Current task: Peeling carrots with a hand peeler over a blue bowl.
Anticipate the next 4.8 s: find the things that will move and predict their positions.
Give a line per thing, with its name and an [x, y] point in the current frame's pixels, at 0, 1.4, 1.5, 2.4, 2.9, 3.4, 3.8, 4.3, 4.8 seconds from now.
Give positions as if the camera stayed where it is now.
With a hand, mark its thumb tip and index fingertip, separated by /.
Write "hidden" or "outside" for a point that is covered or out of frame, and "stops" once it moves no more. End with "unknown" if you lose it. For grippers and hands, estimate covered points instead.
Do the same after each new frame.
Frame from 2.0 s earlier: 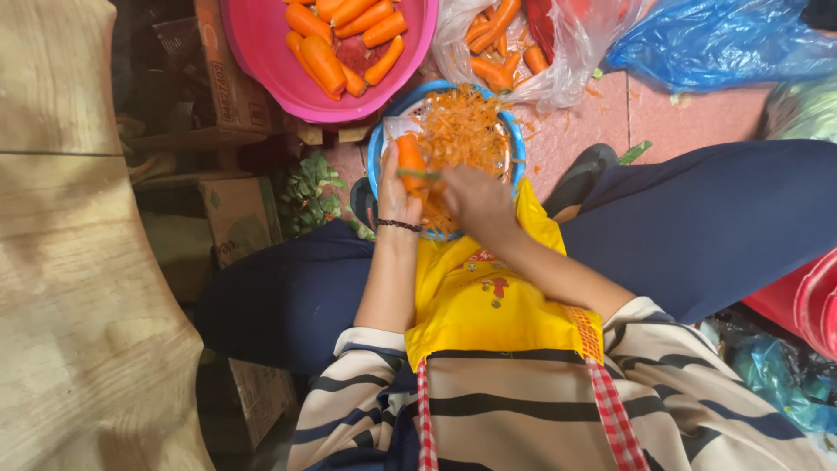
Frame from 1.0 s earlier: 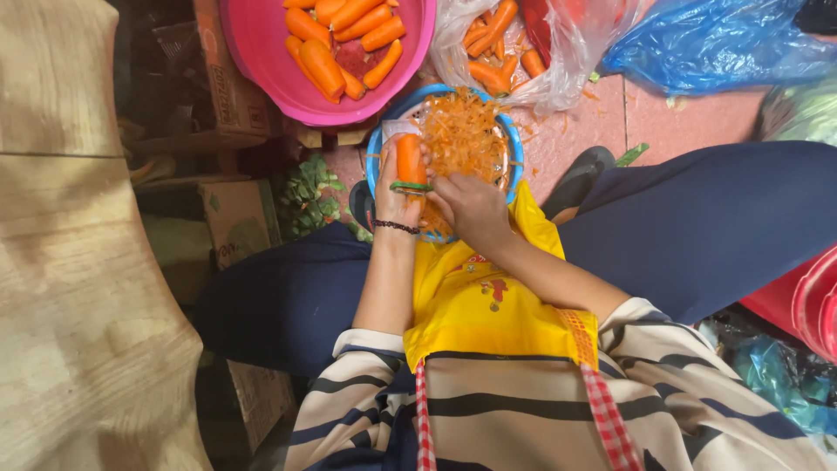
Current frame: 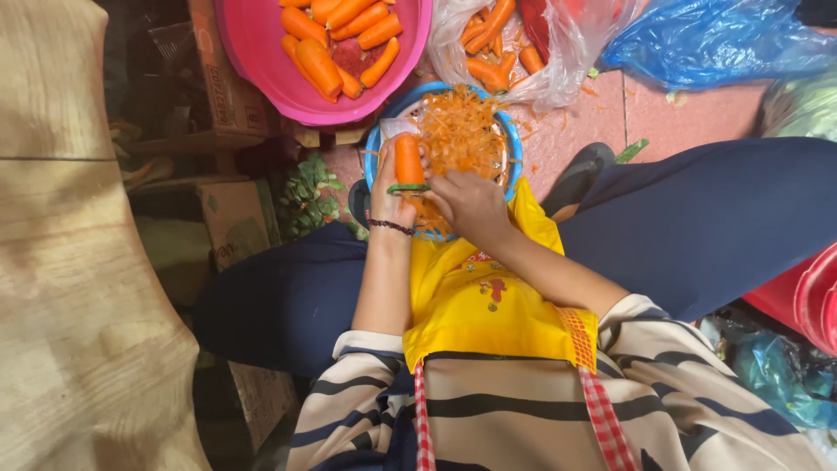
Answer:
green hand peeler: [409, 188] [432, 145] [433, 145] [429, 148] [435, 145] [433, 151] [441, 131] [446, 136] [467, 130]
thick carrot: [408, 164] [420, 176] [420, 175] [429, 164] [430, 161] [424, 164] [431, 164] [431, 163] [454, 169]
left hand: [388, 145]/[399, 140] [403, 150]/[410, 151] [404, 147]/[411, 151] [446, 167]/[424, 145] [451, 167]/[421, 143] [399, 153]/[418, 150] [411, 158]/[426, 162] [415, 157]/[432, 162] [441, 155]/[443, 166]
right hand: [427, 193]/[436, 189] [450, 159]/[462, 164] [451, 162]/[464, 168] [446, 162]/[458, 170] [449, 159]/[460, 167] [446, 164]/[455, 171] [456, 150]/[461, 152] [457, 149]/[464, 151] [450, 152]/[457, 156]

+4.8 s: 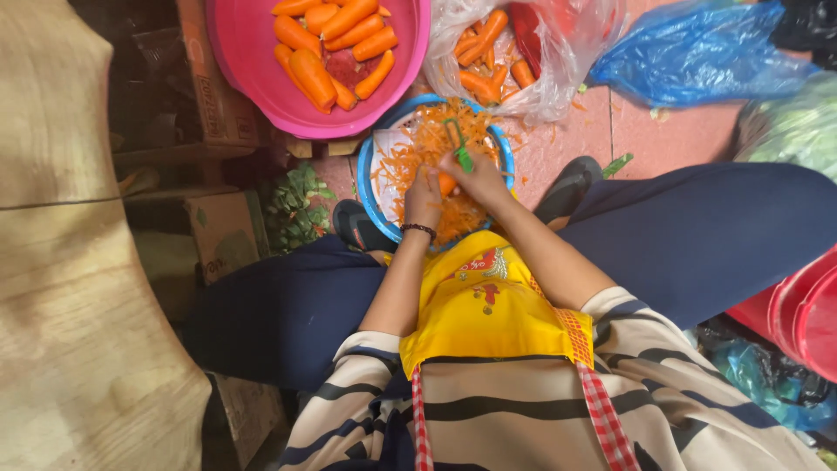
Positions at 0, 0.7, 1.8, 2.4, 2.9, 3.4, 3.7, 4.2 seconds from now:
green hand peeler: [458, 144] outside [539, 3] [451, 152] [429, 164] [432, 149] [427, 174] [431, 146]
thick carrot: [445, 182] outside stops
short carrot: hidden hidden [503, 44] [442, 165] [421, 163] [432, 170] [422, 161] [429, 170]
left hand: [431, 167]/[433, 177] [424, 172]/[421, 156] [446, 153]/[422, 135] [432, 148]/[424, 140] [400, 142]/[408, 147] [414, 143]/[420, 145] [400, 143]/[407, 145] [414, 146]/[420, 151]
right hand: [441, 165]/[447, 168] [487, 23]/[487, 23] [511, 26]/[526, 19] [461, 171]/[462, 170] [445, 182]/[453, 185] [453, 168]/[456, 169] [445, 186]/[453, 188] [447, 163]/[457, 169]

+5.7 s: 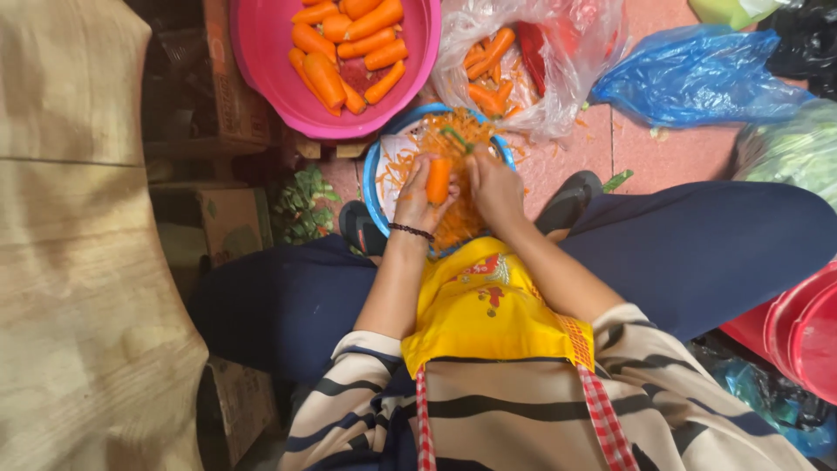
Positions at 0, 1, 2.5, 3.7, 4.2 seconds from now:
green hand peeler: [458, 139] [451, 139] [426, 176] [440, 156] [427, 166]
short carrot: [438, 179] [435, 180] [421, 190] [420, 175] [423, 185]
left hand: [422, 157]/[432, 157] [417, 159]/[429, 160] [402, 158]/[414, 160] [402, 155]/[424, 157] [410, 157]/[416, 157]
right hand: [468, 161]/[475, 170] [463, 160]/[473, 172] [443, 196]/[456, 206] [460, 182]/[463, 180] [451, 189]/[456, 192]

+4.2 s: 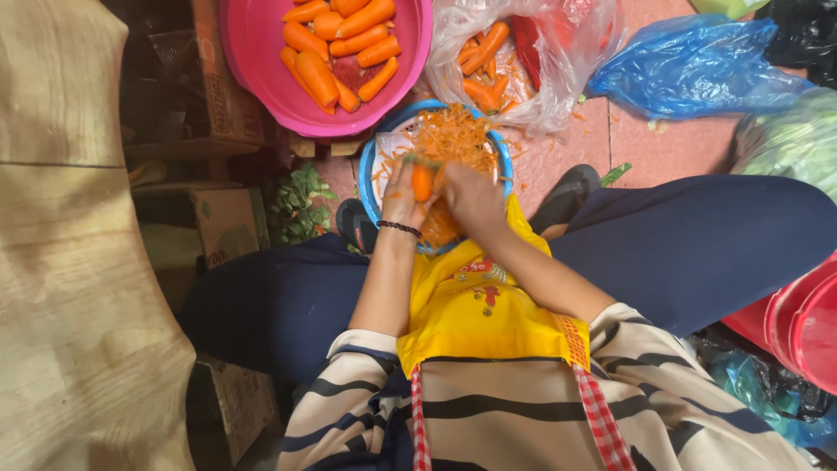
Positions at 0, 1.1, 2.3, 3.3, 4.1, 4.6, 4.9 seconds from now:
green hand peeler: [424, 162] [432, 163] [433, 147] [416, 189] [449, 138] [447, 140] [453, 148]
left hand: [406, 154]/[413, 154] [407, 153]/[421, 153] [403, 153]/[421, 156] [396, 156]/[404, 158] [419, 158]/[426, 166] [455, 182]/[436, 171] [437, 181]/[422, 166]
right hand: [449, 185]/[454, 187] [453, 182]/[466, 187] [451, 173]/[459, 172] [432, 199]/[444, 205] [451, 161]/[465, 169] [457, 163]/[466, 165] [469, 172]/[472, 170]

